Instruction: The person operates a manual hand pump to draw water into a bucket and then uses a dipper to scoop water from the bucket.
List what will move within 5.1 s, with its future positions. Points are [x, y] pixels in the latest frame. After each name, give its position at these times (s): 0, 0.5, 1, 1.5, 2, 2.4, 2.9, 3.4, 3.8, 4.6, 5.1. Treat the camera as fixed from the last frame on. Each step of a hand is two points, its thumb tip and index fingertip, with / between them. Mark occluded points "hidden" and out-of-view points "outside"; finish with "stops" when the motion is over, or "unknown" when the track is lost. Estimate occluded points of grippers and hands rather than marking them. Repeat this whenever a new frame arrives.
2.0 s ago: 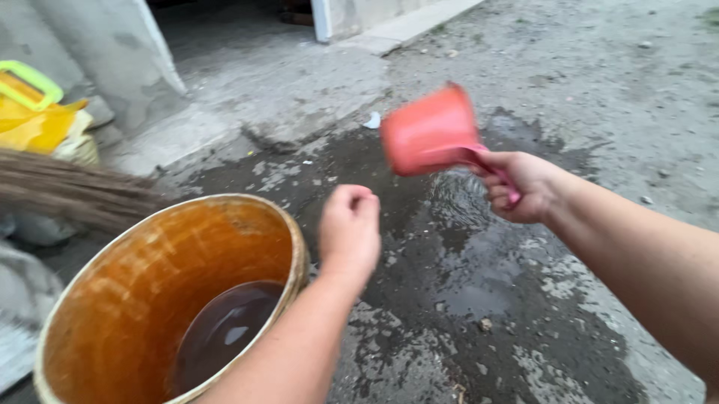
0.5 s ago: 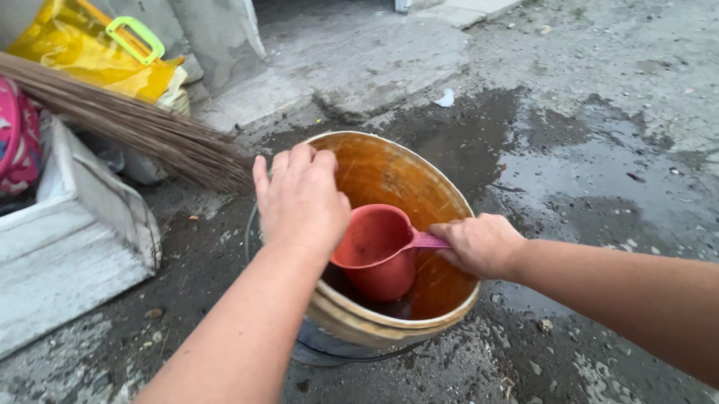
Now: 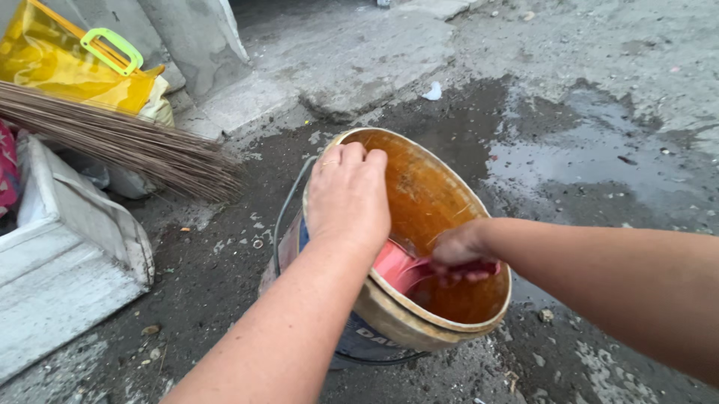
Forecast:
blue-labelled plastic bucket with orange-stained interior: [388, 252] [398, 244] [404, 248] [395, 250] [388, 250] [386, 247] [382, 250] [398, 249] [397, 249] [388, 252] [395, 255]
red dipper with pink handle: [399, 267] [435, 261] [512, 209] outside [478, 199] [470, 187] [460, 171] [450, 156] [546, 164] [441, 101] [433, 118]
left hand: [369, 182]/[377, 161] [429, 171]/[432, 156] [437, 168]/[439, 154] [438, 170]/[441, 160] [428, 168]/[430, 160] [415, 171]/[419, 160] [394, 171]/[400, 146] [342, 178]/[318, 138] [377, 167]/[362, 128] [353, 168]/[310, 149] [348, 168]/[298, 171]
right hand: [436, 275]/[451, 280] [427, 264]/[439, 262] [572, 264]/[577, 268] outside [539, 217]/[557, 232] [420, 283]/[439, 294] [403, 243]/[423, 244] [520, 178]/[533, 175] [594, 176]/[595, 201] [469, 148]/[470, 143] [499, 201]/[496, 196]

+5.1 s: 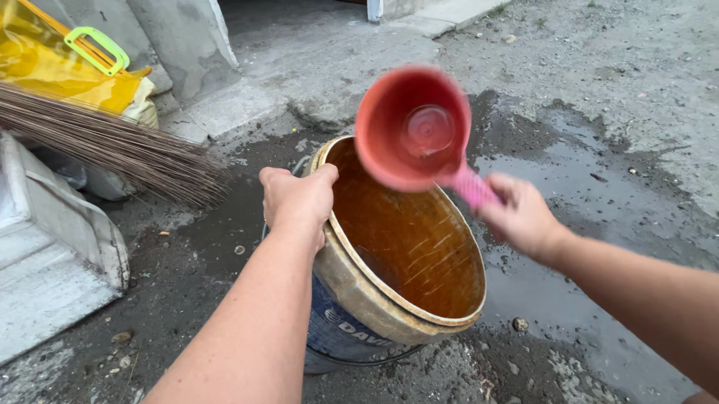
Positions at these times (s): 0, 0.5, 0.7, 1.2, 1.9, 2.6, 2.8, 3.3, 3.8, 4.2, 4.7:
blue-labelled plastic bucket with orange-stained interior: [376, 258] [369, 254] [366, 252] [364, 240] [332, 241] hidden hidden hidden hidden hidden hidden
red dipper with pink handle: [416, 129] [358, 239] [375, 254] [401, 249] [484, 235] outside outside outside [531, 247] hidden hidden
left hand: [333, 174]/[284, 176] [332, 173]/[294, 175] [330, 172]/[293, 173] [336, 172]/[293, 169] [320, 177]/[246, 202] unknown
right hand: [477, 210]/[473, 205] [398, 265]/[377, 255] [392, 274]/[384, 266] [379, 315]/[374, 316] [680, 362]/outside unknown

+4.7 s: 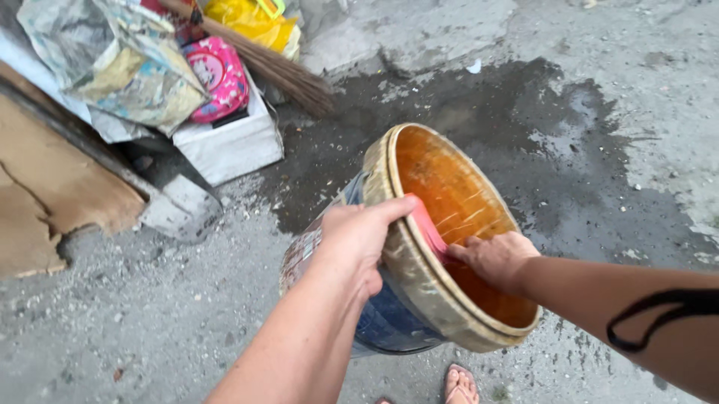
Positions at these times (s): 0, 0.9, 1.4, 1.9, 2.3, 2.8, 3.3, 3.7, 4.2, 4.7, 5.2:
blue-labelled plastic bucket with orange-stained interior: [410, 247] [508, 269] [637, 313] outside outside outside outside outside outside outside outside
red dipper with pink handle: [429, 230] [555, 229] outside outside outside outside outside outside outside outside outside
left hand: [411, 200]/[403, 210] [546, 223]/[516, 230] [667, 281]/[617, 279] outside outside outside outside outside outside outside outside
right hand: [481, 272]/[447, 245] [602, 300]/[583, 290] outside outside outside outside outside outside outside outside outside

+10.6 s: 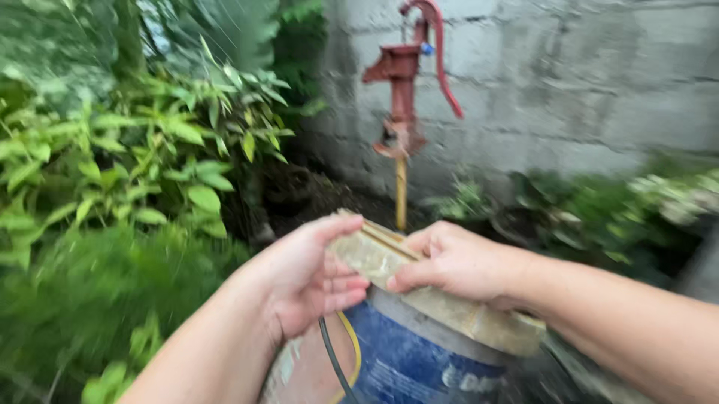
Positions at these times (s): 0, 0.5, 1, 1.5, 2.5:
blue-labelled plastic bucket with orange-stained interior: [404, 325] [352, 177] [326, 173] [334, 161] [341, 137]
left hand: [357, 221]/[366, 248] [324, 159]/[328, 174] [316, 174]/[313, 188] [316, 154]/[316, 162] [336, 132]/[338, 142]
right hand: [392, 283]/[385, 281] [346, 183]/[349, 186] [329, 186]/[330, 188] [342, 182]/[342, 182] [373, 159]/[374, 158]

